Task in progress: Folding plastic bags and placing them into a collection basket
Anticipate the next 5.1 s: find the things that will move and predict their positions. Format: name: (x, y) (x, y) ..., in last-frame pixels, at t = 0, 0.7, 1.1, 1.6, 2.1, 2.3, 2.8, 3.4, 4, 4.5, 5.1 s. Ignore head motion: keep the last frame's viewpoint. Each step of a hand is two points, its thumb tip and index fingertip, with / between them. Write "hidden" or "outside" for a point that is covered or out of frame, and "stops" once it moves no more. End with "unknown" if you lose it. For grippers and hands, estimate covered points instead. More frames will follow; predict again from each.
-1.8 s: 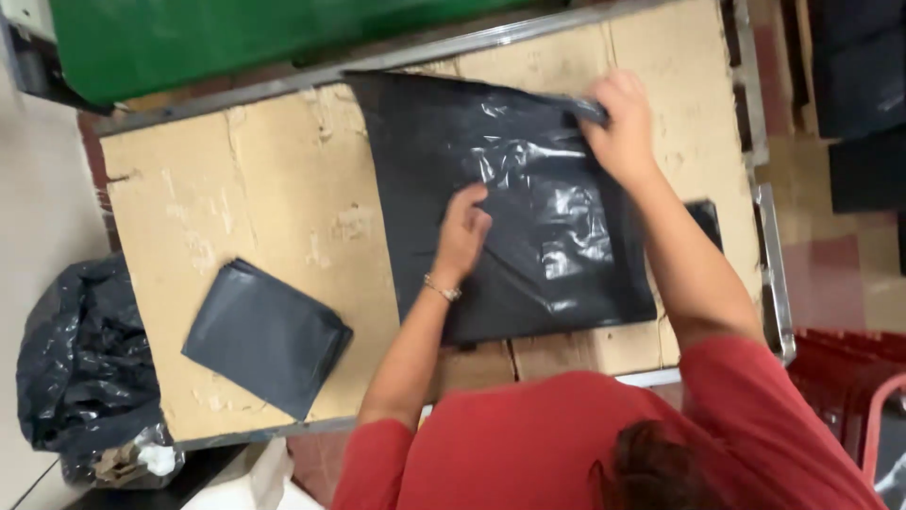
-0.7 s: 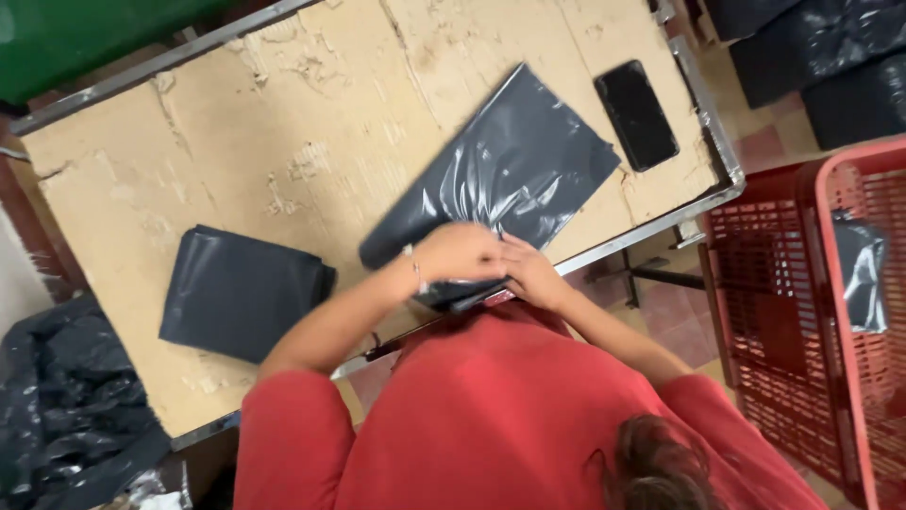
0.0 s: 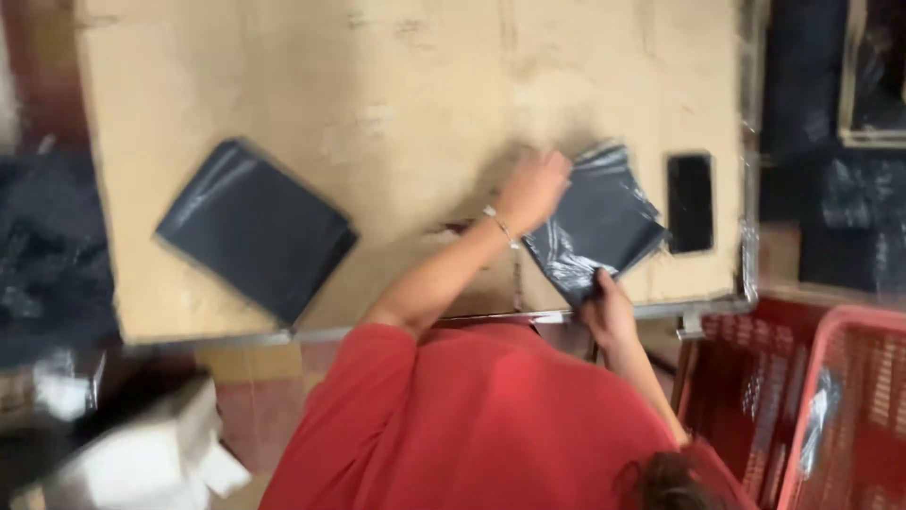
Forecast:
black plastic bag: (595, 224) (240, 236) (252, 252) (699, 429) (863, 468) (780, 435) (871, 481) hidden hidden hidden hidden
black plastic bag: (255, 231) (291, 218) (286, 243) (572, 356) (805, 432) (731, 407) hidden hidden hidden hidden hidden
black plastic bag: hidden hidden hidden hidden hidden hidden hidden outside outside (226, 328) (245, 84)
black plastic bag: hidden hidden hidden hidden hidden hidden hidden outside (569, 3) (552, 142) (552, 142)
left hand: (568, 192)/(561, 173) (225, 175)/(192, 173) (242, 197)/(227, 182) (633, 360)/(646, 282) (792, 371)/(793, 360) (733, 361)/(725, 350) (540, 207)/(543, 207) outside/(275, 14) (242, 135)/(256, 150) (232, 471)/(241, 454) (128, 144)/(82, 114)
right hand: (602, 278)/(598, 274) (319, 253)/(323, 244) (321, 257)/(347, 211) (592, 356)/(610, 332) (851, 476)/(834, 465) (773, 438)/(751, 437) (760, 367)/(755, 361) (535, 5)/(511, 13) (567, 148)/(565, 154) (426, 363)/(444, 318) (380, 65)/(401, 65)

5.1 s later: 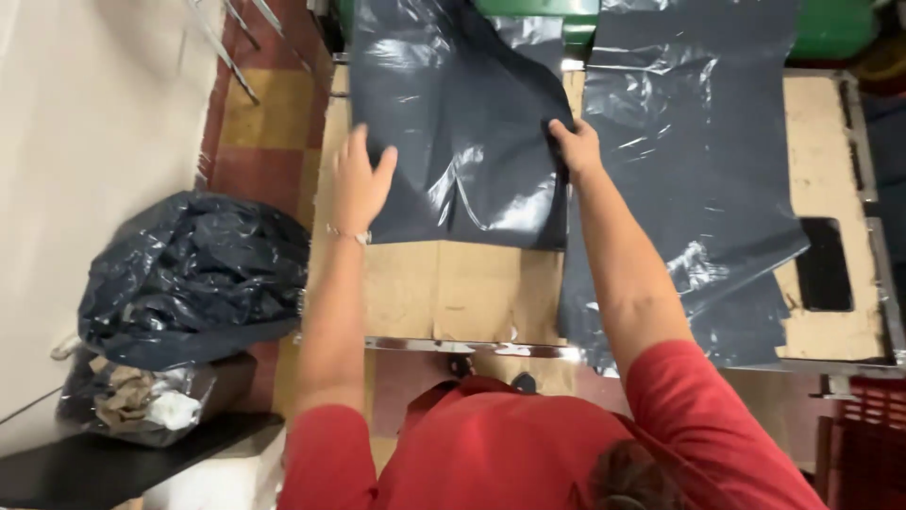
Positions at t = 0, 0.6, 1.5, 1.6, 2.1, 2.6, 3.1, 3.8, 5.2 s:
black plastic bag: (460, 127) (464, 133) (463, 175) (461, 181) (462, 240) (459, 241) (451, 267) (436, 259) (436, 259)
black plastic bag: (687, 177) (687, 177) (687, 177) (687, 177) (687, 177) (687, 177) (687, 177) (655, 245) (649, 264)
left hand: (392, 154)/(363, 135) (390, 241)/(380, 238) (483, 195)/(475, 174) (432, 162)/(455, 165) (384, 203)/(373, 188) (461, 242)/(444, 199) (437, 355)/(425, 350) (471, 262)/(463, 233) (577, 306)/(568, 313)
right hand: (546, 126)/(558, 128) (559, 219)/(580, 199) (530, 110)/(530, 98) (528, 117)/(528, 109) (546, 292)/(533, 280) (486, 234)/(504, 188) (436, 356)/(430, 319) (780, 271)/(795, 264) (752, 316)/(781, 317)

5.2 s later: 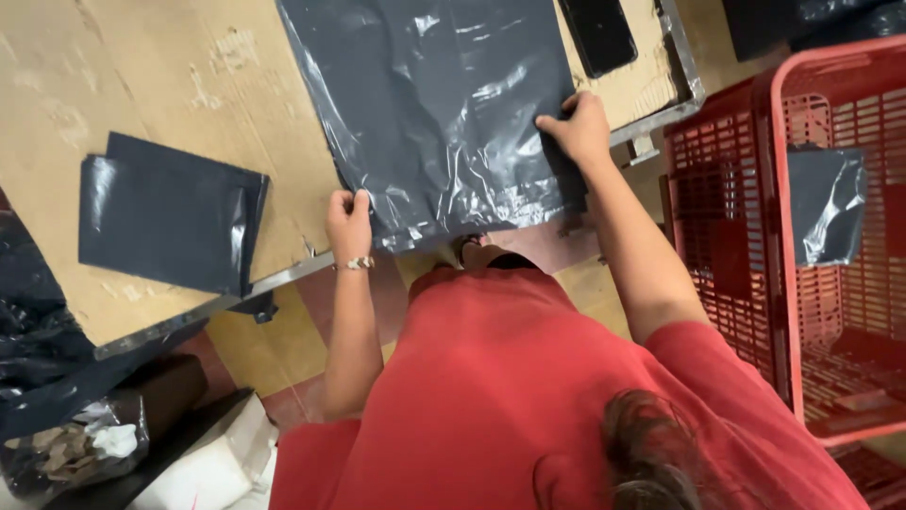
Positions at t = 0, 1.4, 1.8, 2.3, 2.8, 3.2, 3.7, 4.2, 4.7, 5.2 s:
black plastic bag: (439, 106) outside (410, 6) outside (423, 66) (420, 71) (428, 82) (447, 91) (487, 96) (548, 85)
left hand: (362, 193)/(357, 204) outside outside (428, 21)/outside (238, 32)/(308, 27) (330, 150)/(300, 112) (335, 184)/(346, 172) (404, 207)/(400, 214) (416, 57)/(407, 84) (481, 84)/(473, 66)
right hand: (538, 119)/(567, 107) outside outside outside outside (550, 41)/(532, 49) (570, 108)/(548, 104) (436, 178)/(419, 153) (530, 136)/(517, 139) (547, 114)/(560, 103)

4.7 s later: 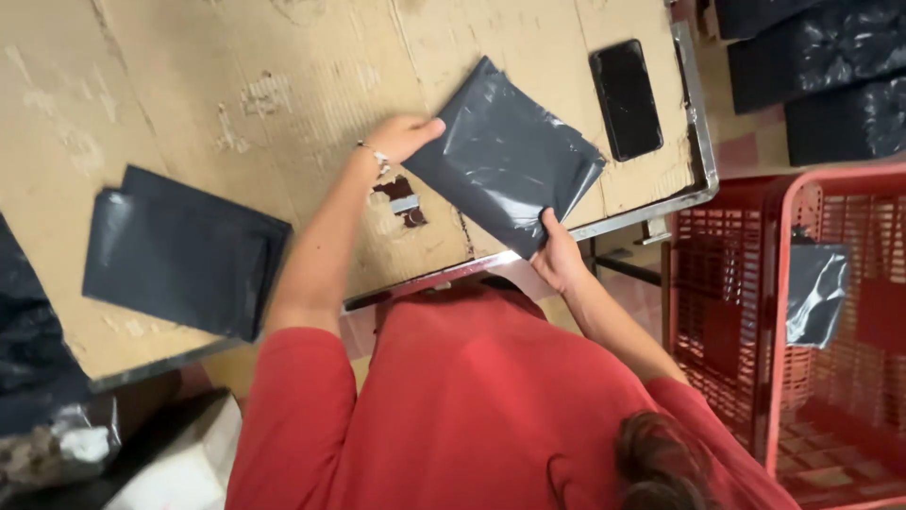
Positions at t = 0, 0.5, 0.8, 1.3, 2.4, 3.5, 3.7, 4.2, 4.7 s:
black plastic bag: (184, 255) (184, 255) (184, 255) (208, 230) (198, 223) (765, 301) (710, 285) hidden hidden
black plastic bag: (504, 156) (560, 172) (444, 178) (342, 257) (148, 234) (816, 324) (752, 301) (821, 322) (798, 305)
left hand: (440, 115)/(426, 135) (512, 180)/(506, 163) (207, 202)/(172, 183) (126, 206)/(113, 205) (166, 222)/(114, 190) (768, 254)/(774, 242) (723, 239)/(723, 226) (722, 323)/(720, 298) (697, 318)/(686, 286)
right hand: (543, 201)/(529, 199) (562, 186)/(575, 175) (506, 167)/(517, 165) (394, 251)/(396, 235) (193, 326)/(176, 267) (839, 343)/(836, 342) (766, 319)/(764, 318) (780, 259)/(808, 243) (794, 264)/(815, 247)

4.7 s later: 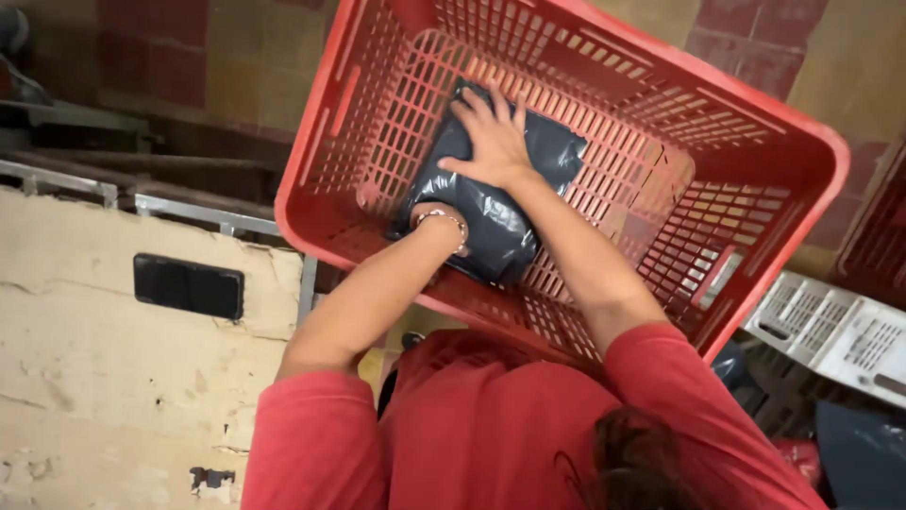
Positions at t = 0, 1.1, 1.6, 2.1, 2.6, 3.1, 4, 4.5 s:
black plastic bag: (493, 184) (468, 187) (281, 382) hidden hidden hidden hidden hidden
black plastic bag: hidden hidden hidden outside (156, 314) stops
left hand: (479, 258)/(455, 235) (319, 175)/(305, 166) outside/(53, 496) outside outside outside outside outside
right hand: (442, 166)/(459, 106) (498, 206)/(513, 189) (72, 401)/(72, 408) outside (199, 509)/outside outside outside outside

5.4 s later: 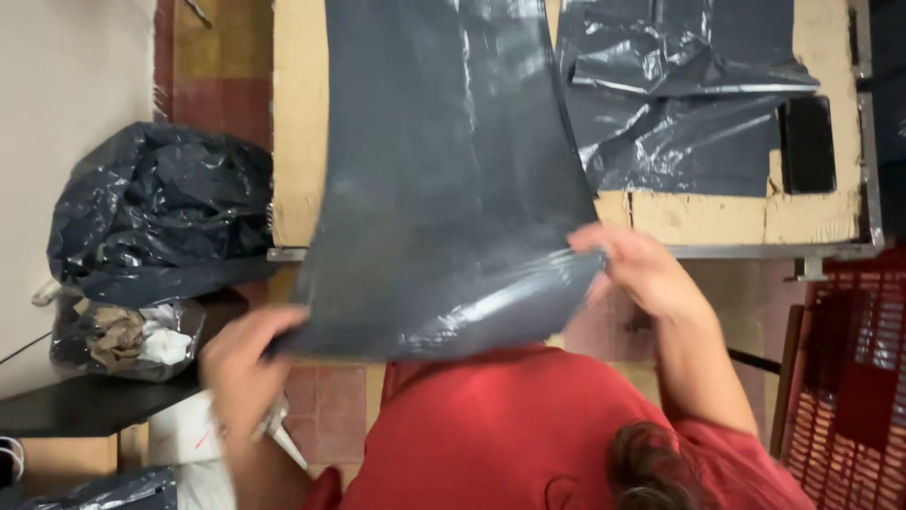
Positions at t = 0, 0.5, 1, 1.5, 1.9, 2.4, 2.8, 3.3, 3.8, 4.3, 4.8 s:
black plastic bag: (446, 184) (409, 44) (442, 75) (436, 65) (449, 124) (451, 121) (441, 118) (445, 155) (460, 147) (371, 147) (371, 147)
black plastic bag: (679, 92) (679, 92) (679, 92) (679, 92) (679, 92) (679, 92) (679, 92) (679, 92) (679, 92) (635, 94) (625, 91)
left hand: (279, 351)/(306, 313) outside (349, 20)/(336, 24) (429, 53)/(421, 29) (333, 75)/(342, 86) (380, 103)/(351, 72) (421, 148)/(395, 99) (420, 212)/(414, 214) (401, 128)/(388, 126) (517, 70)/(511, 44) (654, 41)/(655, 29)
right hand: (602, 265)/(575, 242) outside outside outside (540, 69)/(534, 55) (547, 127)/(528, 113) (486, 106)/(499, 61) (433, 230)/(419, 217) (503, 177)/(495, 181) (856, 64)/(837, 66) (838, 18)/outside

